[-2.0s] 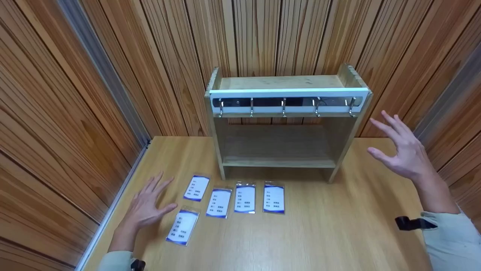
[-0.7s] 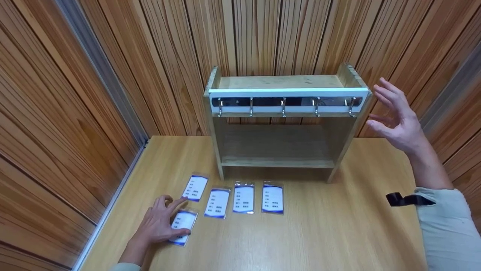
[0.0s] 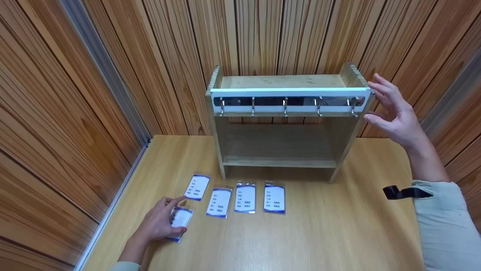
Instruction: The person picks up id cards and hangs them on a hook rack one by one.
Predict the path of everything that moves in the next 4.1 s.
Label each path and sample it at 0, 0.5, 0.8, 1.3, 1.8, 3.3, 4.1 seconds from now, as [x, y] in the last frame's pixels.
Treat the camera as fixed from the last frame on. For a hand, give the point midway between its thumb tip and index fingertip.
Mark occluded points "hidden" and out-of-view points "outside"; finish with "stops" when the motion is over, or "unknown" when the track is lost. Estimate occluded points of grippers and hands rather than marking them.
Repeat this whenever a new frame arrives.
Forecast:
blue and white ID card in clear sleeve: [180, 224] [176, 219] [175, 219] [175, 218] [177, 216] [177, 209] [174, 197]
left hand: [190, 213] [187, 214] [186, 215] [186, 215] [186, 213] [184, 208] [181, 196]

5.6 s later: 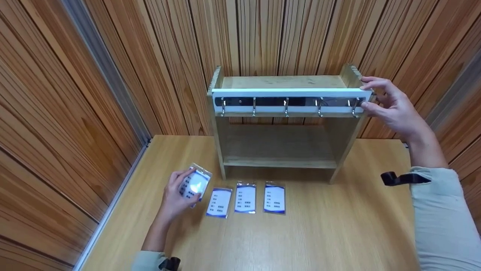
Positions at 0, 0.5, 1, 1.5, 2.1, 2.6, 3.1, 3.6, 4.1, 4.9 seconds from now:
blue and white ID card in clear sleeve: [194, 183] [197, 180] [200, 174] [208, 166] [213, 156] [214, 148] [213, 138] [216, 132] [218, 132] hidden
left hand: [201, 181] [203, 178] [207, 171] [214, 164] [219, 154] [221, 145] [220, 135] [221, 129] [224, 128] unknown

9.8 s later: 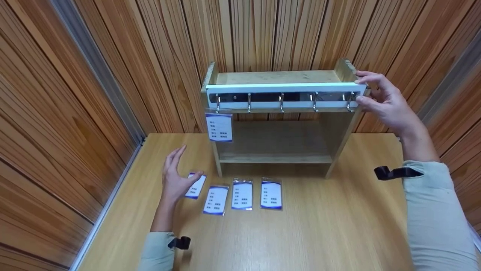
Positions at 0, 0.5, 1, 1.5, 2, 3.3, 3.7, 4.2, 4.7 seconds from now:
left hand: [197, 159] [201, 163] [202, 166] [203, 169] [203, 172] [203, 179] stops

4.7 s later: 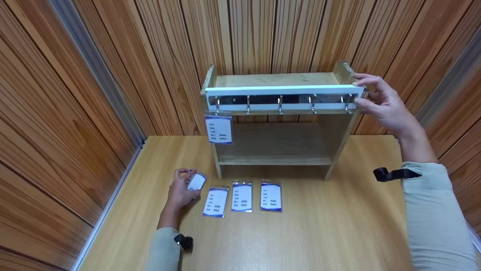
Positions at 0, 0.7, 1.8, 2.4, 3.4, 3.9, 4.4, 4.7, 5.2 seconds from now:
blue and white ID card in clear sleeve: [195, 183] [197, 182] [214, 178] [225, 177] [240, 167] [246, 160] [249, 152] [251, 148] [249, 140]
left hand: [201, 180] [204, 178] [220, 177] [231, 177] [248, 168] [253, 159] [256, 151] [256, 147] [255, 136]

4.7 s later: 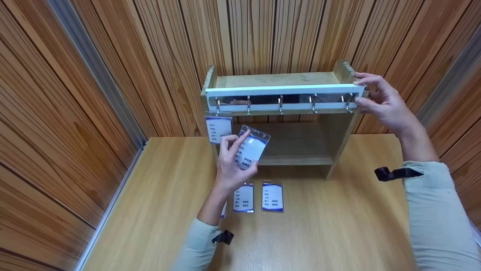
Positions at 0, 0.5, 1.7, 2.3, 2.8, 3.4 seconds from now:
blue and white ID card in clear sleeve: [252, 148] [250, 140] [248, 133] stops
left hand: [257, 147] [255, 137] [254, 129] stops

